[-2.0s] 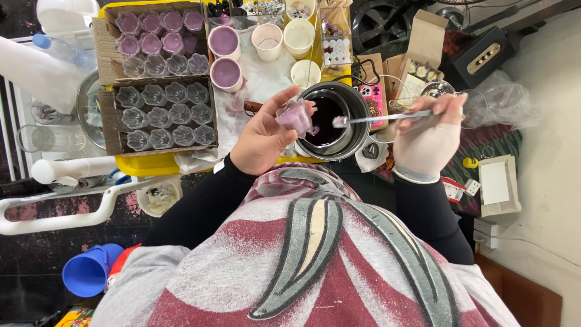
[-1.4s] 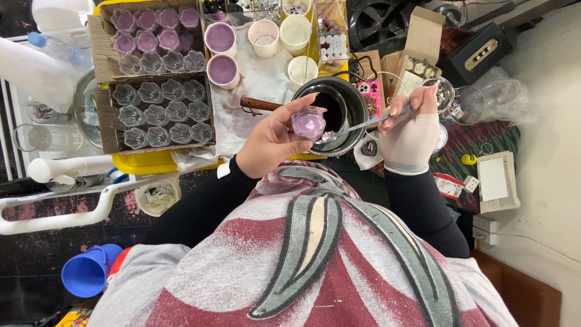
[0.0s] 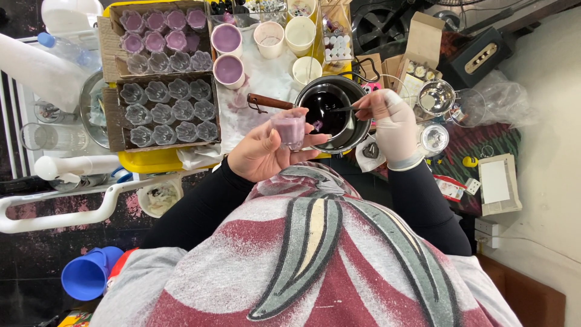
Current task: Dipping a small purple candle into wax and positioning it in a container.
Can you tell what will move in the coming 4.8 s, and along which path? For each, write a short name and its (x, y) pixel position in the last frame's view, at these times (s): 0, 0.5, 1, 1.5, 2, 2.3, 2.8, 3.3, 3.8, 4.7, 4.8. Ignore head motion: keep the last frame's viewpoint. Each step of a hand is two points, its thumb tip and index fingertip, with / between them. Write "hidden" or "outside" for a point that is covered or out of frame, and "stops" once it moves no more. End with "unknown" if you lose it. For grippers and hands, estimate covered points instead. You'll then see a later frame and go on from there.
small clear flower-shaped candle cup with purple wax: (290, 129) (296, 123) (299, 121) (300, 118) (303, 113) (309, 110) (311, 112) (316, 108) (316, 105) stops
long thin metal spatula: (352, 108) (355, 115) (373, 111) (387, 118) (400, 122) (388, 133) (384, 137) (386, 129) (381, 124) (380, 132) (379, 131)
left hand: (273, 130)/(304, 109) (275, 117)/(307, 105) (276, 117)/(305, 105) (289, 120)/(305, 98) (288, 112)/(307, 90) (295, 108)/(312, 90) (314, 117)/(312, 95) (320, 116)/(317, 90) (318, 118)/(318, 86) (323, 116)/(318, 81) (323, 117)/(319, 82)
right hand: (375, 94)/(363, 105) (374, 112)/(367, 112) (418, 101)/(405, 99) (440, 96)/(422, 95) (496, 123)/(460, 126) (494, 115)/(451, 129) (467, 148)/(432, 146) (474, 126)/(439, 131) (441, 134)/(417, 131) (441, 162)/(419, 151) (439, 158)/(416, 148)

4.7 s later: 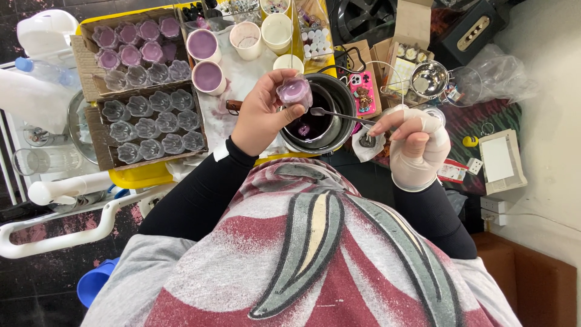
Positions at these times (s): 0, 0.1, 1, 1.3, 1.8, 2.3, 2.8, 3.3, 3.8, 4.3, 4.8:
small clear flower-shaped candle cup with purple wax: (295, 93) (295, 94) (299, 99) (296, 99) (301, 111) (303, 113) (302, 113) (294, 99) (289, 109) (290, 108) (287, 117)
long thin metal spatula: (358, 119) (357, 118) (361, 120) (369, 122) (369, 110) (372, 107) (388, 90) (374, 107) (380, 109) stops
left hand: (302, 109)/(294, 74) (302, 110)/(295, 74) (306, 117)/(300, 81) (298, 114)/(299, 82) (301, 127)/(306, 90) (304, 130)/(309, 94) (295, 116)/(307, 94) (287, 100)/(297, 86) (297, 120)/(294, 92) (273, 97)/(282, 92) (268, 94)/(282, 91)
right hand: (420, 144)/(400, 135) (418, 140)/(397, 132) (426, 131)/(407, 126) (462, 107)/(431, 117) (450, 73)/(418, 94) (458, 72)/(425, 93) (484, 73)/(445, 90) (467, 84)/(431, 101) (466, 87)/(433, 103) (462, 89)/(432, 106) (461, 87)/(430, 105)

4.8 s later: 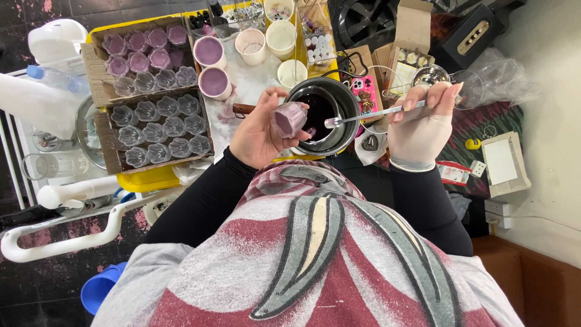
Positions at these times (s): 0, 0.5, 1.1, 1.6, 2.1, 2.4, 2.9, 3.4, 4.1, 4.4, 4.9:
small clear flower-shaped candle cup with purple wax: (289, 119) (290, 114) (288, 118) (291, 122) (294, 123) (294, 124) (297, 130) (294, 118) (292, 116) (292, 117) (301, 123)
long thin metal spatula: (378, 114) (365, 119) (340, 149) (323, 157) (319, 158) (314, 158) (315, 146) (322, 128) (325, 130) stops
left hand: (270, 97)/(283, 93) (275, 109)/(296, 90) (279, 92)/(293, 105) (289, 96)/(296, 100) (287, 96)/(294, 104) (284, 97)/(290, 103) (289, 101)/(293, 110) (281, 87)/(294, 101) (288, 96)/(288, 99) (287, 97)/(290, 101) (302, 102)/(297, 106)
right hand: (460, 89)/(430, 107) (473, 125)/(424, 128) (398, 217)/(372, 178) (354, 238)/(343, 191) (343, 238)/(344, 193) (325, 231)/(329, 188) (328, 189)/(330, 165) (359, 158)/(345, 143) (360, 169)/(350, 147) (374, 164)/(357, 144) (365, 163)/(355, 143)

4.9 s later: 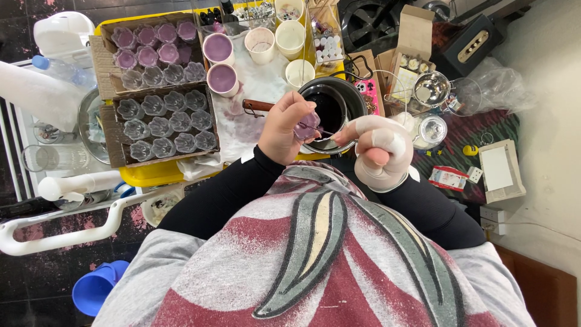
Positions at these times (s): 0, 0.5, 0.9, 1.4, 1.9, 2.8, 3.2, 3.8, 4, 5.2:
small clear flower-shaped candle cup with purple wax: (306, 125) (309, 132) (303, 122) (313, 134) (307, 127) (316, 131) (318, 128) (316, 116) (313, 115) (306, 100)
long thin metal spatula: (336, 135) (325, 134) (330, 131) (330, 132) (334, 126) (361, 111) (372, 107) (360, 108) (357, 113) (365, 113)
left hand: (308, 104)/(302, 108) (315, 105)/(307, 112) (301, 97)/(296, 107) (318, 104)/(311, 118) (307, 97)/(304, 111) (324, 110)/(316, 112) (323, 105)/(316, 109) (319, 84)/(317, 106) (333, 94)/(315, 107) (302, 78)/(312, 86)
right hand: (372, 167)/(361, 147) (320, 151)/(325, 139) (348, 139)/(334, 137) (333, 135)/(325, 133) (341, 127)/(332, 125) (374, 98)/(373, 101) (391, 93)/(387, 94) (378, 104)/(378, 106) (382, 109)/(380, 108) (417, 133)/(413, 127)

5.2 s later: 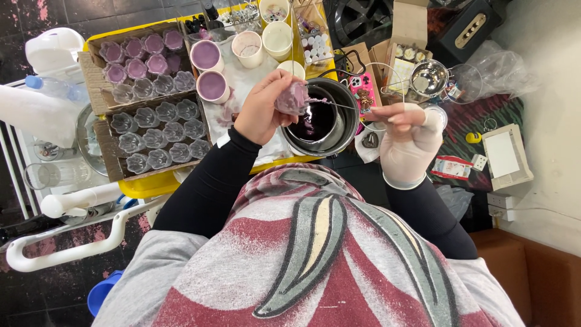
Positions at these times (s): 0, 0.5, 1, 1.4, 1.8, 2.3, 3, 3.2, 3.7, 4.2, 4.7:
small clear flower-shaped candle cup with purple wax: (291, 98) (297, 107) (299, 109) (299, 113) (304, 125) (303, 114) (299, 104) (299, 104) (290, 97) (299, 98) (306, 103)
long thin metal spatula: (349, 107) (336, 131) (330, 138) (327, 138) (329, 137) (330, 116) (335, 106) (335, 109) (357, 110) (341, 132) (332, 136)
left hand: (286, 77)/(296, 84) (279, 79)/(296, 91) (286, 80)/(302, 95) (291, 84)/(302, 100) (302, 94)/(306, 110) (300, 85)/(305, 102) (309, 82)/(302, 95) (309, 83)/(301, 93) (280, 70)/(295, 85) (286, 72)/(309, 77) (290, 83)/(301, 84)
right hand: (401, 124)/(398, 118) (354, 154)/(357, 158) (334, 169)/(340, 166) (335, 162)/(338, 160) (334, 153)/(335, 150) (337, 119)/(336, 118) (353, 110)/(356, 111) (354, 114)/(356, 115) (382, 112)/(380, 108) (359, 157)/(360, 159) (332, 167)/(328, 165)

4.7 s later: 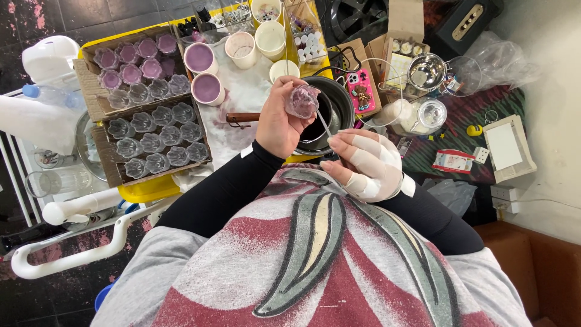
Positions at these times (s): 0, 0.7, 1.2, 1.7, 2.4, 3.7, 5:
small clear flower-shaped candle cup with purple wax: (302, 102) (298, 113) (301, 97) (298, 98) (302, 100) (298, 103) (278, 99)
long thin metal spatula: (329, 134) (316, 137) (330, 112) (330, 117) (343, 123) (327, 120) (347, 109)
left hand: (286, 83)/(297, 84) (287, 88)/(294, 94) (288, 73)/(297, 82) (306, 85)/(296, 92) (315, 87)/(307, 91) (289, 82)/(296, 92) (264, 80)/(279, 85)
right hand: (330, 165)/(325, 163) (314, 164)/(314, 155) (340, 125)/(335, 123) (339, 134)/(339, 130) (356, 137)/(358, 135) (335, 138)/(332, 134) (356, 116)/(357, 112)

